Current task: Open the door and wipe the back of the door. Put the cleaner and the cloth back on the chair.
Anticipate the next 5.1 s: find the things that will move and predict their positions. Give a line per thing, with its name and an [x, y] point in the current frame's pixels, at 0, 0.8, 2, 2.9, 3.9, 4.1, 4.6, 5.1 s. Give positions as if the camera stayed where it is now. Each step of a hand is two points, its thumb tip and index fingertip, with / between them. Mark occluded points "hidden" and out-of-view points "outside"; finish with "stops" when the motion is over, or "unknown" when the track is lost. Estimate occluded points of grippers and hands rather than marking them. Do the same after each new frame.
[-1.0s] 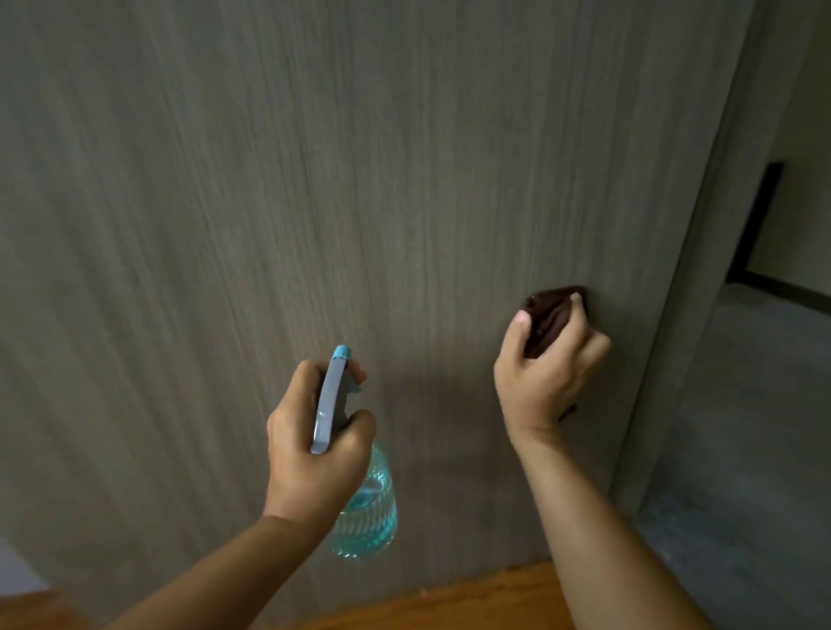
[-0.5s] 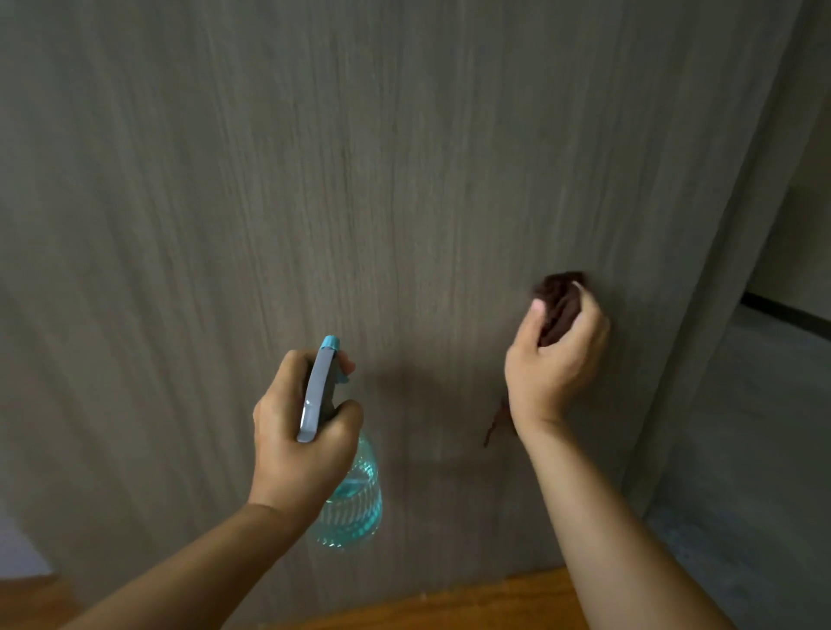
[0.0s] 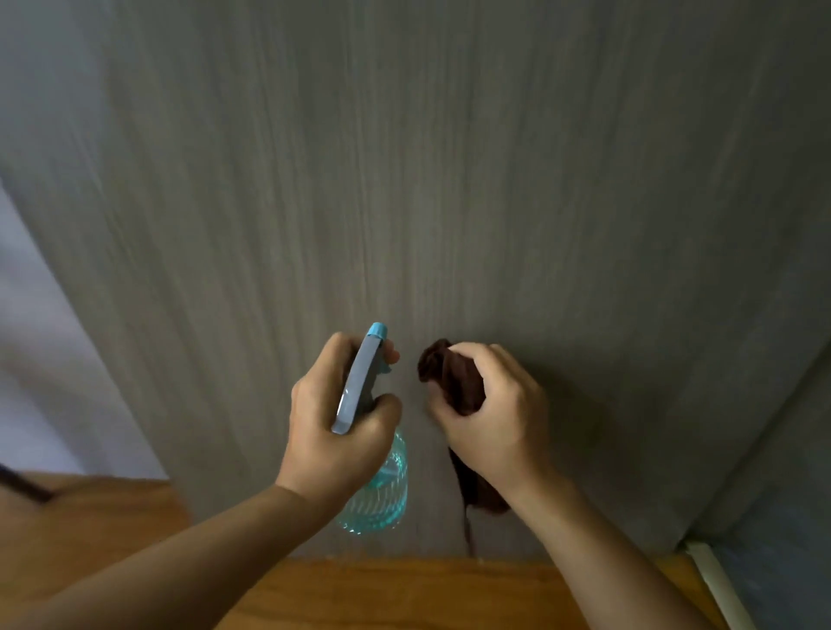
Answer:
teal spray bottle with grey trigger: [371, 455] [344, 395] hidden hidden hidden hidden hidden outside
dark brown cloth: [462, 396] [419, 362] hidden hidden hidden hidden outside outside
left hand: [385, 400]/[393, 359] [361, 343]/[369, 304] unknown
right hand: [435, 384]/[445, 359] [383, 358]/[390, 331] unknown

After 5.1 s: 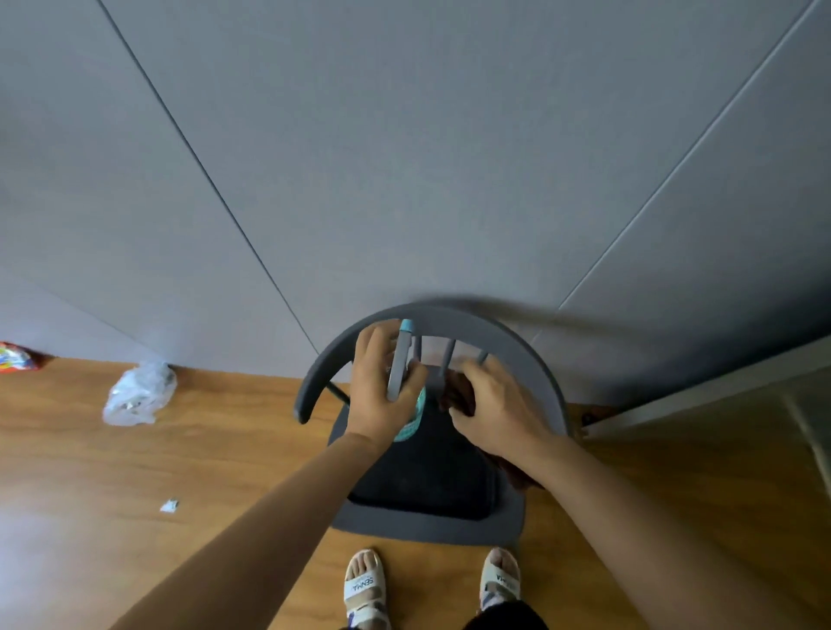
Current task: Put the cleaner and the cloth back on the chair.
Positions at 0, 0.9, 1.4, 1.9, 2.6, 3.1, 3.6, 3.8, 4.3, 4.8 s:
teal spray bottle with grey trigger: [405, 400] [384, 404] [382, 398] stops
dark brown cloth: [464, 400] [447, 421] [437, 406] [440, 407] [448, 420] [446, 419] [454, 425] [451, 419] stops
left hand: [417, 361]/[410, 332] [391, 388]/[385, 371] [395, 377]/[380, 359] [421, 413]/[415, 412] [436, 409]/[436, 407] [429, 406]/[427, 409] [439, 430]/[439, 415] [435, 410]/[431, 408] [436, 429]/[436, 398] [439, 427]/[440, 397]
right hand: [450, 408]/[456, 371] [440, 429]/[447, 409] [428, 410]/[435, 390] [425, 420]/[439, 382] [451, 422]/[456, 400] [456, 437]/[454, 406] [469, 428]/[472, 414] [466, 416]/[472, 403] [461, 431]/[465, 409] [456, 431]/[463, 404]

